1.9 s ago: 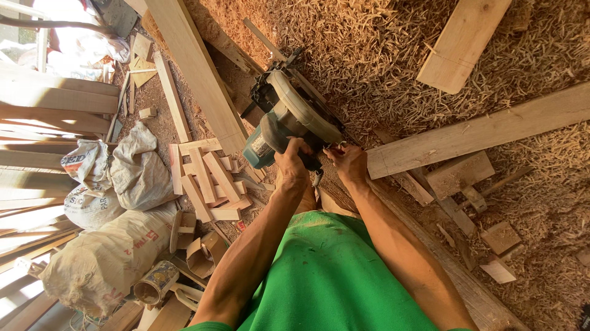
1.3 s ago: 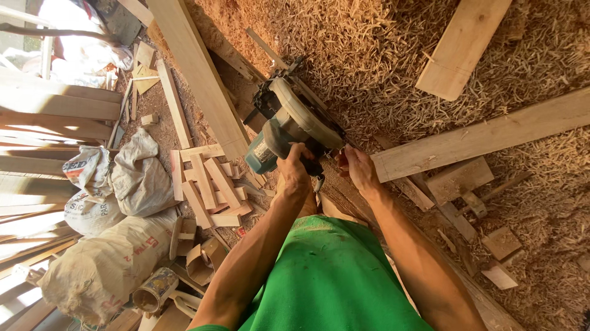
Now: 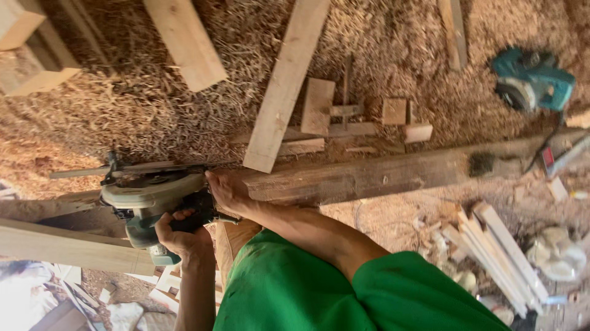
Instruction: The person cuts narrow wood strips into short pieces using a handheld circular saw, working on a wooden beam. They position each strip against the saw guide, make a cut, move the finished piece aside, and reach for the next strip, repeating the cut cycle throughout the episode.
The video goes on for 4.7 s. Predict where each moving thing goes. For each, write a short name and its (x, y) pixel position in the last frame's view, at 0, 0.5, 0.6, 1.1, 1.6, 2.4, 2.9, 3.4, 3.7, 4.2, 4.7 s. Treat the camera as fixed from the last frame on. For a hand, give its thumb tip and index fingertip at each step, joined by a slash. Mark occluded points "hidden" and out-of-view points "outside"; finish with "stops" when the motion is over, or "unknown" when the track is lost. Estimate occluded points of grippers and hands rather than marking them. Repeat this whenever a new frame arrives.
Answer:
teal circular saw with guide fence: (157, 202) (152, 198) (146, 196) (134, 193) (131, 201) (161, 196) (167, 206) (162, 244) (155, 251) stops
wooden-handled paintbrush: (492, 164) (492, 164) (492, 164) (492, 164) (492, 164) (469, 154) (370, 169) (207, 195) (152, 214) (145, 210) (128, 184)
left hand: (162, 214)/(171, 216) (167, 193)/(174, 190) (148, 197)/(171, 198) (139, 193)/(149, 198) (157, 194)/(163, 197) (152, 194)/(155, 195) (142, 232)/(153, 232) (131, 280)/(143, 278) (133, 285)/(142, 282) stops
right hand: (199, 168)/(215, 193) (195, 154)/(198, 173) (193, 155)/(196, 170) (189, 154)/(199, 163) (201, 151)/(198, 176) (453, 125)/(451, 130) (455, 113)/(454, 115) (211, 177)/(205, 180) (137, 209)/(137, 206) (146, 203)/(144, 207) (108, 185)/(126, 183)

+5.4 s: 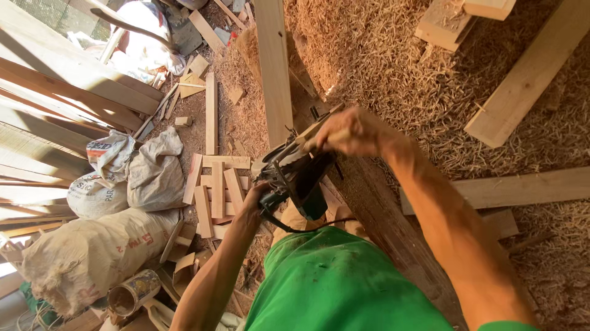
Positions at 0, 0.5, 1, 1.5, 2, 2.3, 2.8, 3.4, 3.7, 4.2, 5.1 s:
teal circular saw with guide fence: (295, 173) (298, 171) (295, 175) (297, 179) (294, 179) (298, 176) (320, 181) (336, 186) (339, 189) (334, 180) (355, 178)
wooden-handled paintbrush: (323, 141) (372, 116) (351, 145) (366, 122) (362, 176) (348, 213) (365, 177) (374, 160) (371, 172) (408, 222) (465, 170)
left hand: (272, 174)/(280, 179) (274, 174)/(277, 177) (272, 185)/(279, 187) (269, 188)/(279, 187) (269, 189)/(277, 189) (272, 188)/(281, 187) (291, 189)/(290, 190) (307, 181)/(300, 182) (310, 183)/(303, 185) (299, 178)/(294, 185) (322, 179)/(319, 185)
right hand: (323, 139)/(324, 150) (383, 106)/(380, 108) (361, 137)/(352, 137) (373, 112)/(370, 110) (366, 178)/(362, 174) (362, 221)/(358, 216) (367, 184)/(368, 178) (367, 162)/(373, 171) (361, 175)/(364, 178) (413, 228)/(413, 223) (494, 190)/(483, 186)

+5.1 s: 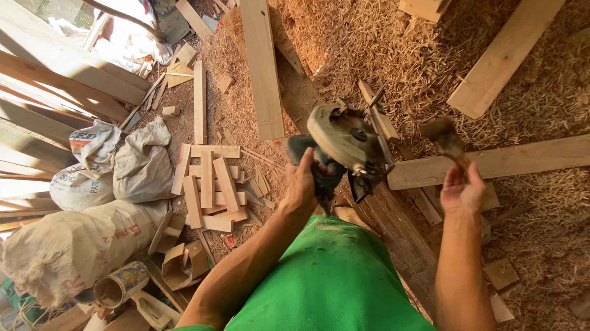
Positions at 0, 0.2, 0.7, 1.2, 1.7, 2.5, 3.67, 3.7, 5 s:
teal circular saw with guide fence: (343, 147) (366, 156) (386, 168) (381, 183) (378, 180) (342, 241) (270, 174) (269, 175) (259, 169)
wooden-handled paintbrush: (450, 145) (471, 160) (449, 158) stops
long pale wooden plank: (262, 60) (262, 60) (262, 60) (252, 27) (209, 23) (263, 118) (261, 99) stops
left hand: (310, 149)/(308, 156) (335, 157)/(333, 162) (376, 172)/(386, 182) (284, 24)/outside (227, 48)/(215, 28) (284, 128)/(264, 98) (240, 136)/(240, 142) (242, 142)/(239, 142) (233, 131)/(228, 138)
right hand: (477, 157)/(467, 155) (486, 194)/(520, 190) (367, 196)/(377, 178) (359, 203)/(375, 192) (356, 203)/(376, 199) (319, 261)/(337, 258) (247, 209)/(256, 182) (246, 209)/(254, 182) (229, 205)/(239, 184)

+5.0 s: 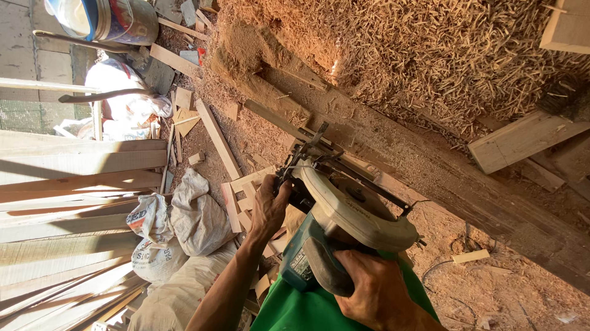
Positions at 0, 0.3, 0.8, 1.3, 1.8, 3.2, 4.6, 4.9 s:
teal circular saw with guide fence: (339, 216) (336, 217) (331, 216) (327, 213) (322, 210) (308, 201) (293, 190) (280, 176)
left hand: (287, 181)/(283, 188) (281, 182)/(277, 185) (277, 182)/(275, 187) (271, 179)/(270, 182) (267, 178)/(268, 182) (255, 170)/(255, 176) (243, 159)/(245, 165) (229, 146)/(232, 150)
right hand: (333, 280)/(334, 253) (326, 290)/(326, 253) (319, 290)/(322, 258) (317, 287)/(317, 251) (309, 280)/(310, 248) (297, 276)/(297, 241) (281, 264)/(281, 230) (266, 241)/(264, 210)

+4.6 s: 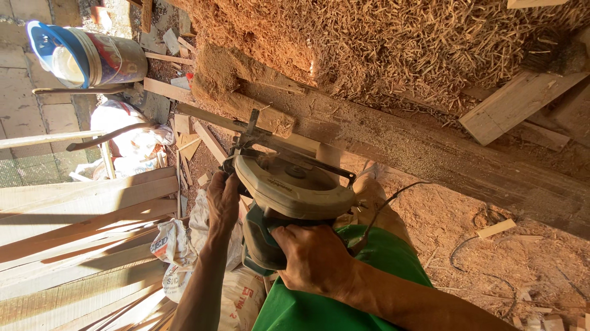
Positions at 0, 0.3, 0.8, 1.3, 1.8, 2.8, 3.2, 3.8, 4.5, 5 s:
teal circular saw with guide fence: (286, 195) (272, 183) (184, 190) (339, 143) (511, 132) (528, 253) (533, 268) (530, 251) (519, 240) (512, 237)
long pale wooden plank: (302, 144) (302, 144) (302, 144) (302, 144) (307, 139) (300, 139) (299, 139) (318, 190) (320, 165) (299, 147)
left hand: (234, 173)/(238, 178) (219, 163)/(223, 166) (124, 189)/(131, 195) (234, 151)/(238, 137) (312, 150)/(309, 138) (300, 137)/(311, 139) (302, 148)/(298, 147) (327, 244)/(309, 223) (308, 184)/(318, 175) (274, 155)/(292, 143)
right hand: (281, 271)/(276, 237) (263, 250)/(255, 221) (204, 272)/(187, 238) (357, 212)/(364, 185) (507, 177)/(517, 164) (528, 294)/(548, 279) (525, 301)/(543, 287) (522, 287)/(545, 283) (514, 277)/(528, 266) (499, 282)/(508, 262)

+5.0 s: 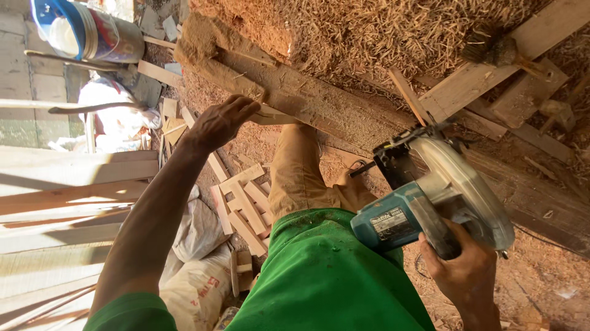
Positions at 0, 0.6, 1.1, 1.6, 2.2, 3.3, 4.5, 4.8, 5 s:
teal circular saw with guide fence: (438, 198) (362, 166) (301, 161) (293, 167) (291, 168) (270, 168) (262, 166) stops
left hand: (242, 119)/(259, 107) (245, 115)/(259, 99) (253, 146)/(254, 152) (245, 146)/(245, 150) (239, 148)/(240, 154) (222, 149)/(226, 158) (215, 146)/(219, 154) stops
right hand: (423, 237)/(434, 222) (363, 222)/(365, 192) (293, 215)/(291, 183) (275, 221)/(274, 190) (270, 225)/(271, 196) (258, 224)/(255, 203) (249, 224)/(244, 196) (244, 222)/(239, 195) (243, 222)/(237, 193)

